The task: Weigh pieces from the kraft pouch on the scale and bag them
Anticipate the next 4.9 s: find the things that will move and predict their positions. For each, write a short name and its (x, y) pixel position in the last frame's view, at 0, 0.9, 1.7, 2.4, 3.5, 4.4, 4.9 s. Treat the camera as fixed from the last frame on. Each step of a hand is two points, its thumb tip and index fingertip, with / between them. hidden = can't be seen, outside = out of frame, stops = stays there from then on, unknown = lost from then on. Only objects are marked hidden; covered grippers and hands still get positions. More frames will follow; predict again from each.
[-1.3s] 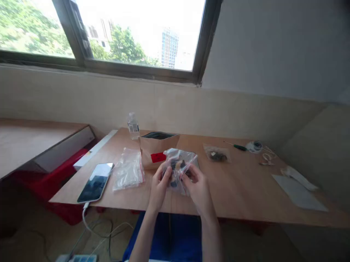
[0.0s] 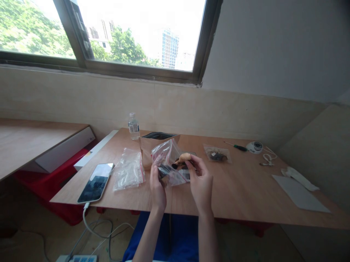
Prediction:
clear zip bag with red seal: (170, 162) (148, 161) (152, 158) (152, 157) (164, 153) (143, 150) (161, 155)
tan and dark dried pieces: (182, 159) (156, 134) hidden hidden hidden hidden hidden
dark dried piece: hidden (143, 170) (149, 168) (148, 168) (158, 157) (162, 136) hidden
right hand: (187, 161)/(186, 157) (158, 132)/(152, 131) (164, 148)/(155, 149) (162, 152)/(160, 143) (159, 164)/(158, 158) (165, 137)/(163, 134) (169, 146)/(169, 149)

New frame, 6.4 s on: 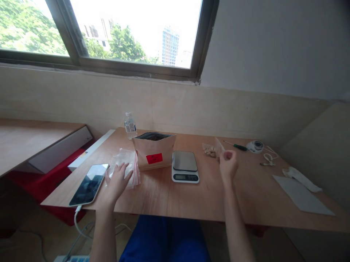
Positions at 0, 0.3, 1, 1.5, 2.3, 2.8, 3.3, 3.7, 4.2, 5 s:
clear zip bag with red seal: (223, 151) (206, 172) (180, 183) (172, 172) (177, 167) (152, 165) (155, 166) (155, 166) (155, 167) (150, 164)
brown and black dried slices: hidden (208, 177) hidden hidden (184, 174) (166, 171) (162, 175) (167, 163) (162, 126) (152, 135)
left hand: (133, 170)/(133, 166) (171, 172)/(173, 167) (180, 176)/(179, 181) (173, 177)/(175, 180) (170, 178)/(168, 191) (156, 175)/(162, 166) (152, 175)/(158, 168) (147, 171)/(155, 165) (147, 172)/(154, 165) (143, 172)/(155, 165)
right hand: (223, 152)/(224, 152) (220, 156)/(221, 155) (183, 172)/(184, 171) (174, 179)/(173, 179) (201, 160)/(200, 162) (174, 157)/(175, 154) (157, 174)/(153, 166) (162, 166)/(165, 162) (163, 126)/(170, 123) (153, 133)/(153, 132)

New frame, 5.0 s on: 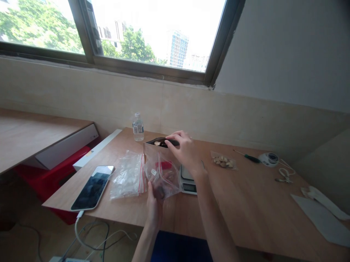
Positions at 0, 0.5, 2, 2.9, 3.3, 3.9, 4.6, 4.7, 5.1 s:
clear zip bag with red seal: (162, 175) (166, 176) (162, 175) (127, 176) (131, 171) (131, 176) stops
clear zip bag with red seal: (224, 161) (224, 161) (224, 161) (224, 161) (223, 160) (204, 203) (182, 190) (183, 192) (181, 189)
left hand: (151, 180)/(163, 173) (165, 189)/(164, 173) (155, 183)/(156, 178) (114, 179)/(114, 175) (133, 172)/(137, 163) (175, 193)/(180, 195) (186, 190)/(187, 195) (187, 190)/(188, 195) (189, 194)/(188, 194)
right hand: (167, 140)/(167, 138) (174, 174)/(171, 177) (172, 165)/(172, 157) (216, 165)/(215, 160) (221, 160)/(219, 161) (219, 182)/(216, 182) (187, 199)/(186, 199) (187, 199)/(186, 197) (193, 196)/(187, 201)

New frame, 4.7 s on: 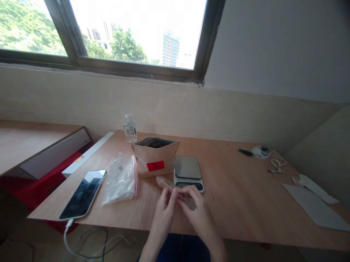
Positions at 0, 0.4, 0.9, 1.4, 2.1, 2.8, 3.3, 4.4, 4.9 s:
clear zip bag with red seal: (175, 191) (172, 188) (172, 190) (197, 192) (178, 185) (169, 187) (159, 186) hidden (154, 182)
pale dried slices: hidden hidden hidden (194, 194) (174, 188) (172, 189) (171, 190) (159, 184) (165, 135)
pale dried slices: hidden hidden hidden (196, 207) (176, 203) (171, 202) (161, 201) hidden (155, 195)
left hand: (178, 189)/(179, 194) (180, 193)/(180, 193) (184, 197)/(184, 202) (174, 189)/(176, 197) (170, 187)/(165, 176) (160, 185)/(161, 175) (150, 185)/(156, 176) unknown
right hand: (179, 198)/(178, 196) (183, 194)/(178, 200) (184, 194)/(181, 199) (218, 185)/(215, 189) (183, 186)/(181, 177) (168, 179)/(169, 173) (173, 177)/(170, 174) (153, 191)/(149, 177) (159, 140)/(162, 132)

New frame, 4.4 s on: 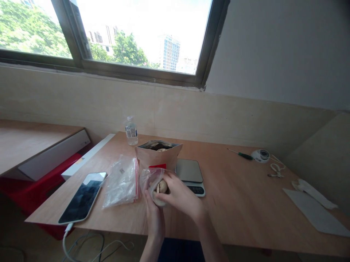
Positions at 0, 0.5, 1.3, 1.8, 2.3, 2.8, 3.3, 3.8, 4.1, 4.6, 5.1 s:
clear zip bag with red seal: hidden (157, 185) (156, 184) (155, 186) (153, 185) (153, 185) (140, 193) (141, 192) (141, 189) (165, 192) (165, 203)
pale dried slices: (162, 187) (169, 138) (163, 149) (163, 149) (163, 149) (163, 149) hidden hidden hidden hidden hidden
pale dried slices: hidden (157, 199) (161, 201) (154, 199) (157, 195) (157, 193) (167, 154) (152, 146) (154, 147) (157, 147) (157, 147)
right hand: (157, 195)/(153, 181) (164, 143)/(166, 135) (161, 188)/(155, 186) (157, 148)/(154, 139) (155, 199)/(149, 190) (153, 199)/(154, 182) (163, 159)/(170, 150) (154, 154)/(153, 142) (149, 152)/(148, 147) (175, 180)/(171, 180) (177, 184)/(172, 185)

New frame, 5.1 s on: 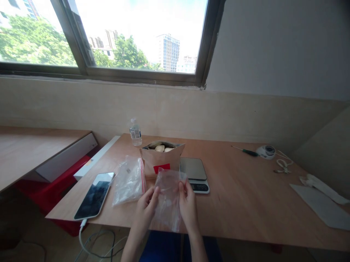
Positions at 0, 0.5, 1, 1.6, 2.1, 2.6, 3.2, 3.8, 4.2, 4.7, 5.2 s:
clear zip bag with red seal: (169, 198) (160, 194) (131, 200) (134, 177) (141, 166) stops
pale dried slices: (160, 148) (160, 148) (160, 148) (160, 148) (160, 148) (160, 148) (160, 148) hidden hidden hidden (170, 133)
left hand: (161, 189)/(160, 199) (152, 189)/(150, 198) (124, 198)/(126, 201) (126, 179)/(116, 173) (142, 172)/(136, 167) unknown
right hand: (181, 181)/(176, 182) (167, 193)/(169, 186) (175, 186)/(174, 182) (206, 187)/(200, 185) (204, 188)/(198, 185) (203, 189)/(198, 185) (211, 189)/(205, 187) (216, 190)/(209, 190) stops

